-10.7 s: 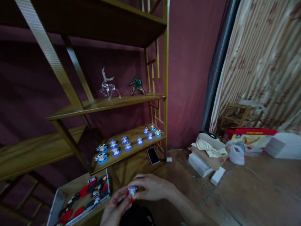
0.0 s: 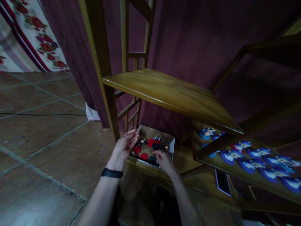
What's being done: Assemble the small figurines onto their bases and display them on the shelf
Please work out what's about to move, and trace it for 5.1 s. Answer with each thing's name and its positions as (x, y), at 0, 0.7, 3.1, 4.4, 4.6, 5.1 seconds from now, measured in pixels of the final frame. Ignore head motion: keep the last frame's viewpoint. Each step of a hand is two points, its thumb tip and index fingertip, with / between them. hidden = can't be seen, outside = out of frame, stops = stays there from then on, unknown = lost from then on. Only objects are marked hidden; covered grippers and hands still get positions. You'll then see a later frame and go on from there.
left hand: (135, 135)/(135, 131) (133, 139)/(133, 134) (140, 143)/(141, 139) (142, 142)/(143, 138) (142, 137)/(143, 134) (138, 134)/(140, 131)

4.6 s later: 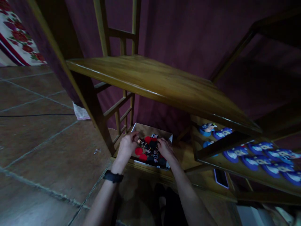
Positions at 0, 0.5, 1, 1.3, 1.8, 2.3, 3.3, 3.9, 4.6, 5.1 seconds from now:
black-and-white striped figurine: (154, 136) (153, 137) (168, 140) (173, 142) (165, 144) (164, 143) (167, 141) (166, 146) (163, 149) (161, 147)
round red base: hidden hidden (139, 151) (139, 151) (140, 150) (150, 144) (140, 144) (139, 150) hidden hidden
left hand: (137, 137)/(138, 133) (132, 133)/(134, 130) (136, 142)/(138, 139) (138, 148)/(139, 145) (140, 153)/(139, 147) (150, 145)/(149, 141) (140, 146)/(142, 141) (137, 150)/(139, 145) (143, 149)/(148, 139) (142, 141)/(141, 139)
right hand: (159, 143)/(157, 140) (154, 139)/(154, 136) (169, 143)/(168, 141) (172, 143)/(170, 139) (165, 145)/(165, 142) (164, 143)/(163, 142) (166, 143)/(165, 140) (165, 148)/(163, 144) (162, 151)/(161, 147) (158, 146)/(158, 144)

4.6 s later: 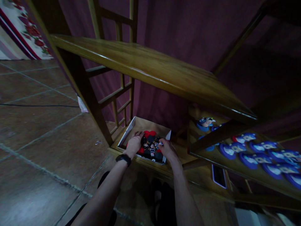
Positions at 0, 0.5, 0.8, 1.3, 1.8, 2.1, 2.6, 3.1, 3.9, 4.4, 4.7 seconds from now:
black-and-white striped figurine: (160, 144) (158, 142) (138, 128) stops
dark-haired figurine in black outfit: hidden hidden hidden (150, 134) (165, 132) (165, 132) (166, 134) (168, 133) (156, 134) (152, 134) (153, 134)
round black base: hidden hidden hidden hidden hidden hidden hidden (153, 135) (142, 135) (143, 136) (145, 136)
left hand: (140, 142)/(146, 133) (139, 134)/(138, 132) (139, 129)/(138, 130) (149, 136)/(148, 134) (148, 138)/(151, 135) (152, 141)/(152, 138) (152, 140)/(152, 137) (153, 138)/(155, 132) (139, 129)/(146, 131) (142, 132)/(145, 131) (144, 133)/(145, 131)
right hand: (159, 145)/(158, 142) (155, 140)/(155, 138) (154, 135)/(156, 130) (149, 137)/(148, 133) (163, 132)/(164, 130) (162, 132)/(164, 130) (164, 133)/(165, 131) (165, 132)/(165, 131) (154, 134)/(154, 130) (150, 136)/(150, 131) (150, 136)/(151, 131)

